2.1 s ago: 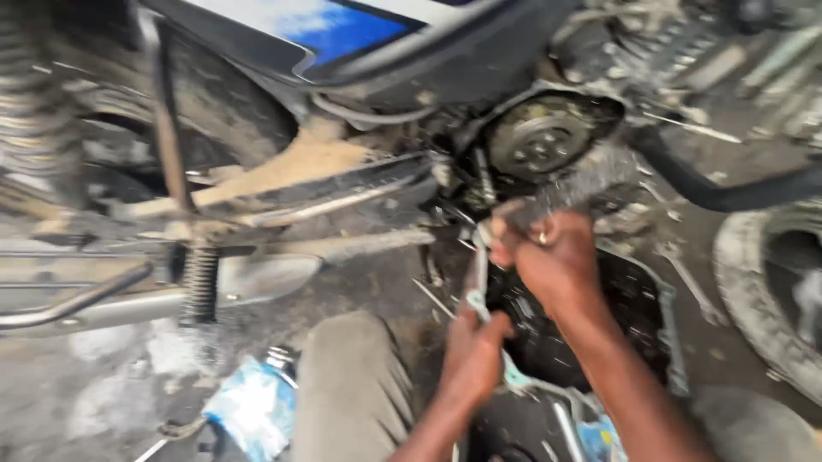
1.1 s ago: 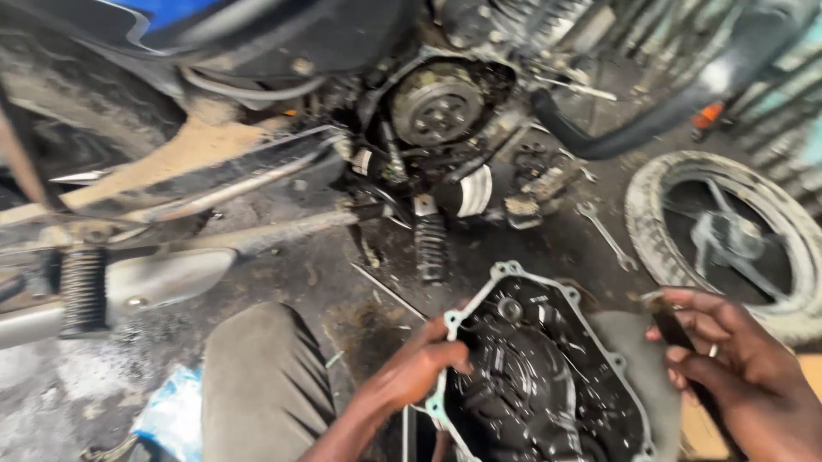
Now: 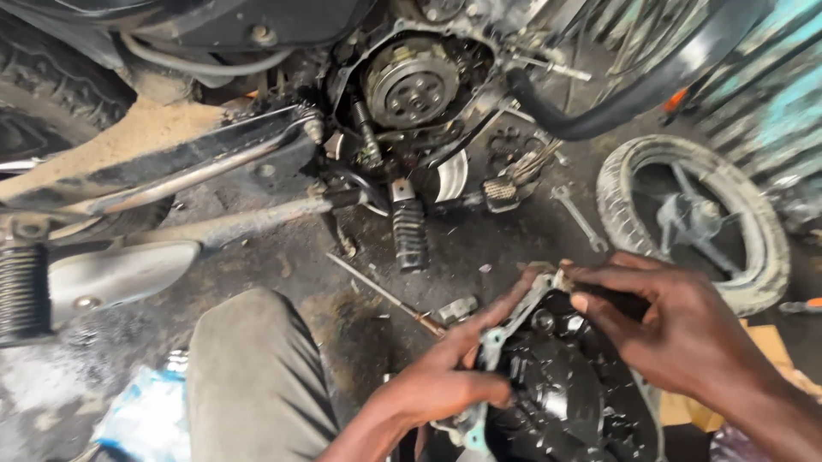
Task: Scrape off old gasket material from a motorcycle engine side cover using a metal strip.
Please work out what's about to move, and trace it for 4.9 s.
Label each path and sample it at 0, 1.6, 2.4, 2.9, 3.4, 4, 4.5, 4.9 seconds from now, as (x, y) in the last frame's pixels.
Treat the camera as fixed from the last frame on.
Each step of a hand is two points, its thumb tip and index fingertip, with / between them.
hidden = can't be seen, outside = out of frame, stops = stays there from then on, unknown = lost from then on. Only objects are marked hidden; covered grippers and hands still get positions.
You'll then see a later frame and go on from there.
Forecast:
motorcycle engine side cover: (563, 385) (580, 393) (574, 391) (566, 382) (564, 384) (568, 385) (566, 386) (561, 383)
flat metal strip: (622, 300) (773, 346) (671, 243) (623, 224) (627, 220) (619, 224) (616, 223) (611, 224)
left hand: (502, 392)/(531, 283) (521, 409)/(549, 292) (502, 395)/(531, 287) (504, 389)/(529, 287) (503, 390)/(527, 291) (504, 386)/(524, 292) (504, 391)/(526, 295) (495, 382)/(519, 297)
right hand: (578, 310)/(575, 283) (780, 402)/(765, 373) (605, 278)/(604, 276) (568, 280)/(569, 256) (568, 286)/(562, 268) (566, 284)/(561, 271) (566, 293)/(559, 277) (558, 291)/(554, 284)

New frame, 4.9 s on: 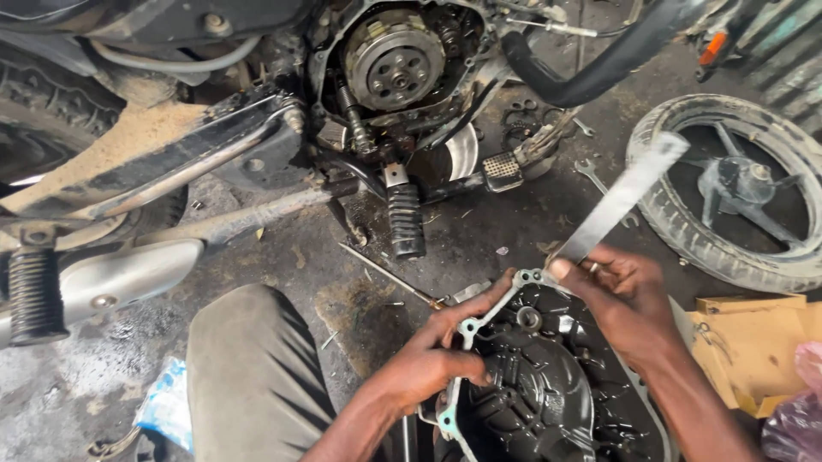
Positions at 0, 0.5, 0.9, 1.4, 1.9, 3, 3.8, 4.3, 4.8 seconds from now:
motorcycle engine side cover: (552, 381) (553, 381) (554, 385) (552, 383) (549, 381) (553, 388) (501, 337) (441, 251) (411, 200)
flat metal strip: (616, 205) (612, 202) (609, 205) (604, 203) (601, 202) (641, 208) (696, 257) (582, 307) (545, 316)
left hand: (482, 379)/(509, 289) (482, 380)/(503, 296) (481, 379)/(503, 301) (482, 379)/(511, 290) (478, 374)/(507, 287) (483, 379)/(519, 288) (410, 345)/(426, 231) (388, 287)/(337, 200) (402, 240)/(314, 216)
right hand: (557, 280)/(554, 273) (558, 278)/(552, 270) (557, 280)/(552, 266) (557, 280)/(557, 285) (557, 281)/(552, 277) (572, 281)/(570, 274) (705, 281)/(709, 270) (613, 318)/(582, 241) (552, 309)/(541, 234)

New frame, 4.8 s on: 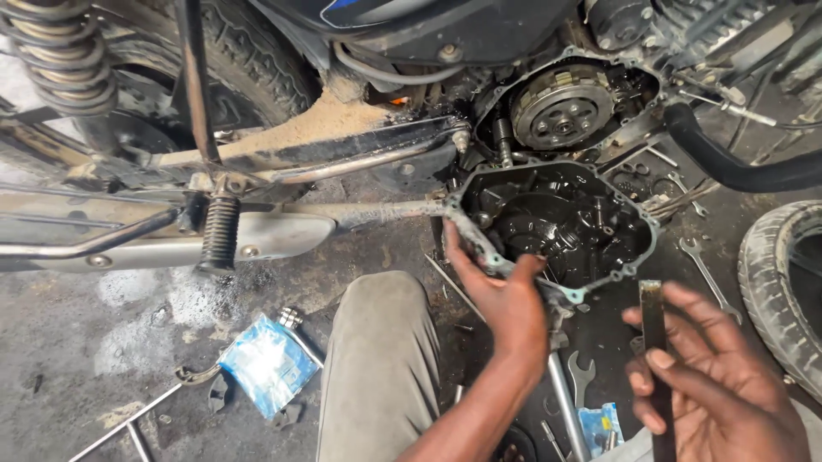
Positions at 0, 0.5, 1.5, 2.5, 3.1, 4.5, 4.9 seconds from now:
motorcycle engine side cover: (555, 227) (561, 232) (572, 239) (570, 218) (564, 228) (577, 234) (571, 227)
flat metal strip: (658, 372) (633, 301) (702, 287) (567, 299) (556, 310) (549, 319) (554, 303)
left hand: (535, 262)/(453, 218) (535, 250)/(452, 205) (507, 246)/(507, 196) (515, 239)/(514, 190) (507, 221)/(511, 200) (516, 249)/(519, 205) (506, 255)/(510, 209)
right hand: (668, 367)/(669, 292) (597, 300)/(594, 274) (684, 301)/(689, 267) (533, 306)/(516, 267) (518, 309)/(508, 275) (534, 321)/(523, 287) (533, 317)/(528, 284)

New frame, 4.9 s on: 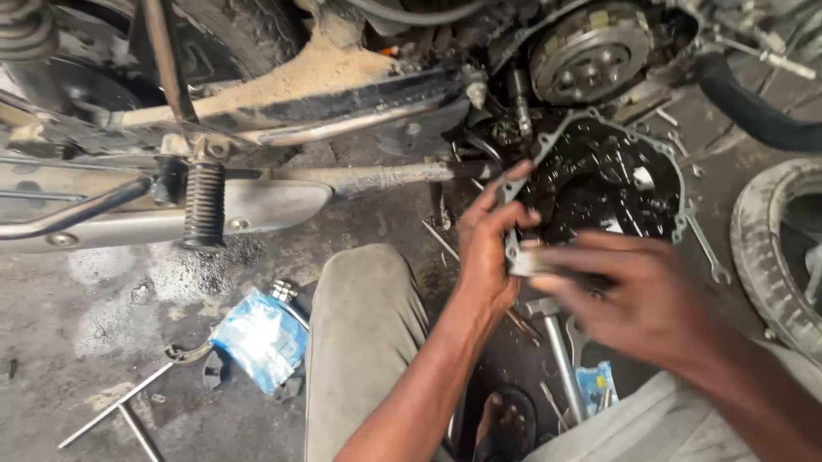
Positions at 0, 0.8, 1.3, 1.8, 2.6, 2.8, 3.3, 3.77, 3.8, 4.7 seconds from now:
flat metal strip: (578, 276) (670, 276) (652, 292) (655, 294) (653, 286) (661, 282) stops
left hand: (524, 225)/(528, 173) (531, 241)/(542, 182) (534, 244)/(543, 185) (537, 238)/(541, 184) (530, 207)/(533, 181) (495, 183)/(528, 176) (502, 184)/(531, 176) (505, 186)/(529, 197) (505, 186)/(529, 197) (528, 243)/(521, 171)
right hand: (555, 292)/(549, 256) (610, 304)/(598, 300) (568, 298)/(582, 284) (566, 297)/(575, 288) (568, 289)/(577, 280) (562, 289)/(573, 279) (571, 287)/(586, 276) (563, 291)/(577, 279) (562, 292)/(575, 279) (575, 295)/(582, 286)

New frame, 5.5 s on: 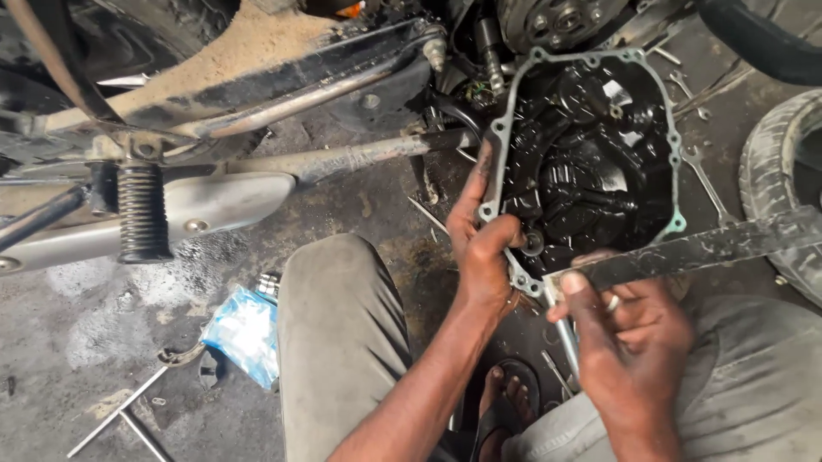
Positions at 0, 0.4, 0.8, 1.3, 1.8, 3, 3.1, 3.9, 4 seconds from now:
motorcycle engine side cover: (584, 167) (581, 164) (585, 164) (580, 169) (583, 168) (567, 192) (576, 184) (545, 188) (540, 189)
flat metal strip: (683, 255) (687, 256) (696, 256) (669, 274) (660, 260) hidden hidden (765, 251) (772, 215)
left hand: (512, 230)/(497, 140) (510, 230)/(492, 143) (513, 226)/(493, 143) (512, 226)/(492, 144) (513, 227)/(493, 143) (484, 238)/(473, 154) (500, 235)/(482, 149) (459, 235)/(468, 154) (451, 231)/(465, 157)
right hand: (565, 292)/(575, 279) (568, 290)/(577, 287) (570, 290)/(579, 285) (569, 292)/(580, 286) (557, 294)/(562, 284) (707, 327)/(699, 311) unknown

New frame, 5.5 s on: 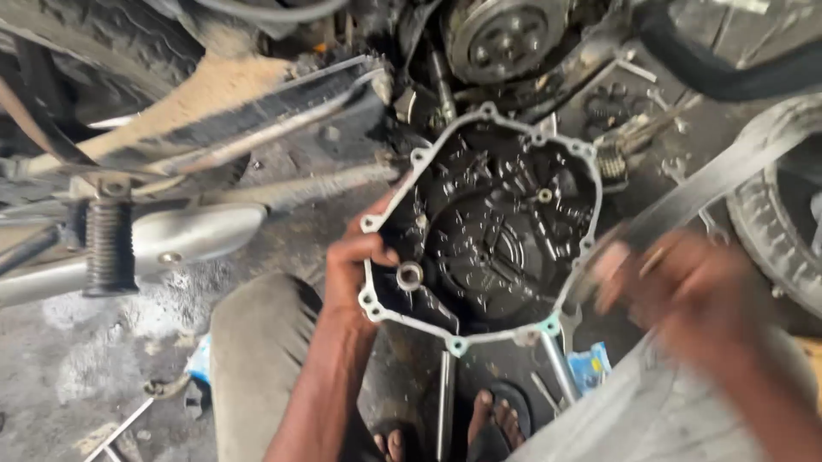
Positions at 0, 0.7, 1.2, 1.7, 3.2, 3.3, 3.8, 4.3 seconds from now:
motorcycle engine side cover: (484, 231) (495, 239) (509, 241) (514, 228) (513, 215) (513, 209) (523, 217) (511, 222)
flat metal strip: (687, 203) (676, 232) (661, 264) (735, 321) (649, 306) (686, 289) (703, 300) (594, 330)
left hand: (387, 257)/(423, 186) (397, 256)/(416, 199) (398, 248)/(413, 197) (414, 259)/(428, 187) (430, 258)/(429, 171) stops
right hand: (619, 271)/(623, 275) (617, 291)/(617, 298) (620, 304)/(632, 316) (710, 335)/(697, 327) (592, 331)/(611, 312) (603, 323)/(617, 326) (613, 324)/(630, 298) (564, 349)/(567, 337)

